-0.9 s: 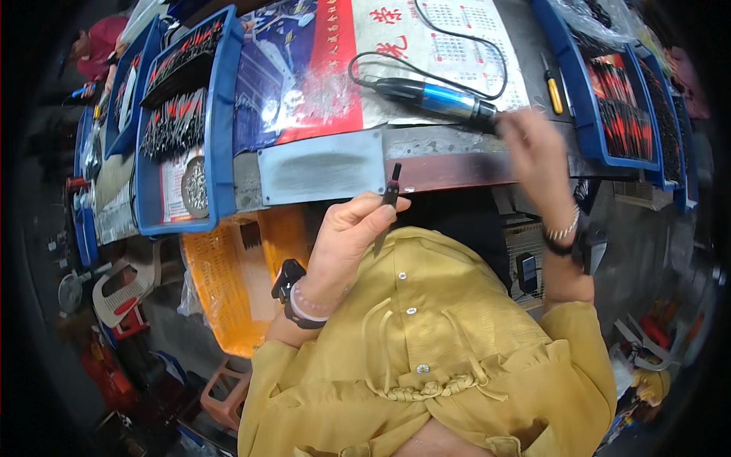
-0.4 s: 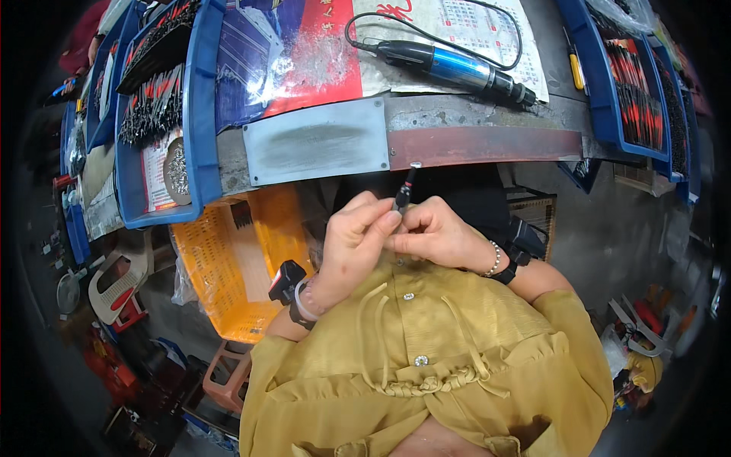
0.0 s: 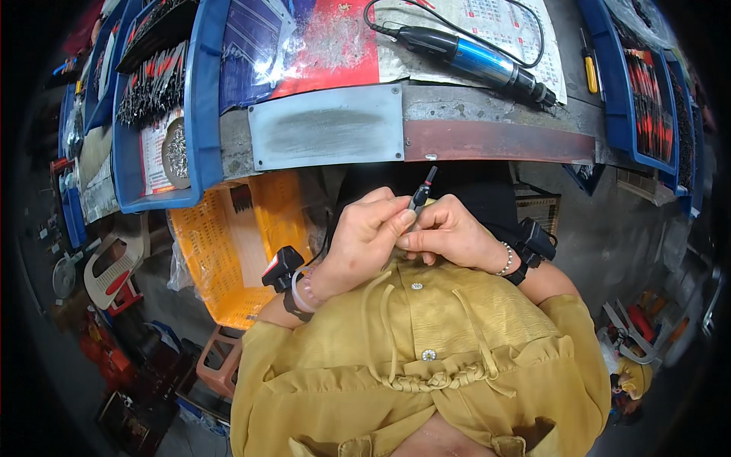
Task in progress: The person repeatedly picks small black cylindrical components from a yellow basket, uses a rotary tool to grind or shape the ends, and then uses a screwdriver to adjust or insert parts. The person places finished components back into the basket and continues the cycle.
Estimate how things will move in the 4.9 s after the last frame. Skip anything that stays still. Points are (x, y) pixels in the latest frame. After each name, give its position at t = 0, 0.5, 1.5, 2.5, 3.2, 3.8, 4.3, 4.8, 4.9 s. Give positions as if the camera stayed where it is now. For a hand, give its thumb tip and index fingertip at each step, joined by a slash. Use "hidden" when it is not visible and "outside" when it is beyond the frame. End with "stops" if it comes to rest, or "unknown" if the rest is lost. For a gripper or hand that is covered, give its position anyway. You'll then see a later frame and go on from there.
black and red drawing compass: (411, 214) (409, 219) (393, 190) (353, 194) (374, 204) (365, 198) (278, 226) (290, 246) (290, 245)
left hand: (410, 214)/(412, 209) (406, 218)/(411, 216) (386, 190)/(410, 188) (351, 214)/(348, 179) (377, 220)/(368, 177) (368, 217)/(355, 178) (265, 245)/(263, 214) (291, 246)/(293, 223) (294, 245)/(281, 223)
right hand: (400, 240)/(411, 252) (400, 244)/(411, 255) (410, 202)/(399, 217) (363, 200)/(360, 190) (379, 189)/(388, 190) (369, 179)/(373, 189) (311, 211)/(314, 207) (306, 222)/(305, 214) (299, 221)/(303, 213)

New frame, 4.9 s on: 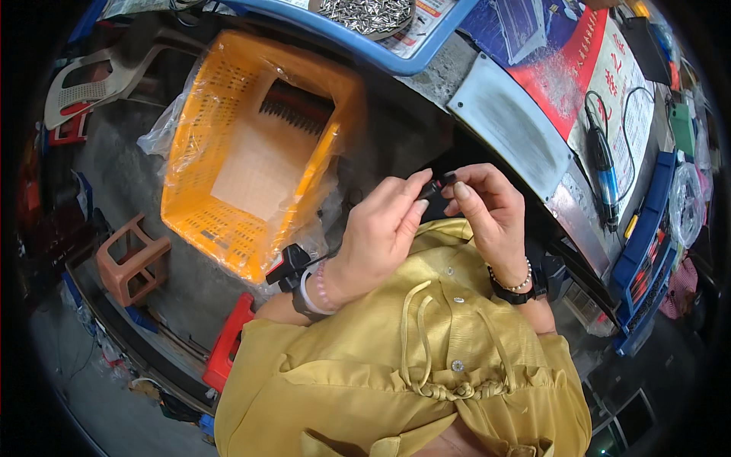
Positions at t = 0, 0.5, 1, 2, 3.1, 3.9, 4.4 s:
black and red drawing compass: (416, 201) (414, 219) (409, 227) (471, 228) (556, 234) (567, 206) (564, 203)
left hand: (423, 205)/(429, 173) (424, 220)/(431, 203) (416, 211)/(425, 204) (478, 220)/(481, 207) (568, 217)/(564, 203) (578, 202)/(576, 189) (579, 194)/(573, 182)
right hand: (457, 188)/(453, 181) (450, 184)/(443, 186) (441, 183)/(434, 185) (501, 209)/(490, 195) (666, 336)/(664, 334) (633, 230)/(639, 224) (633, 219)/(640, 214)

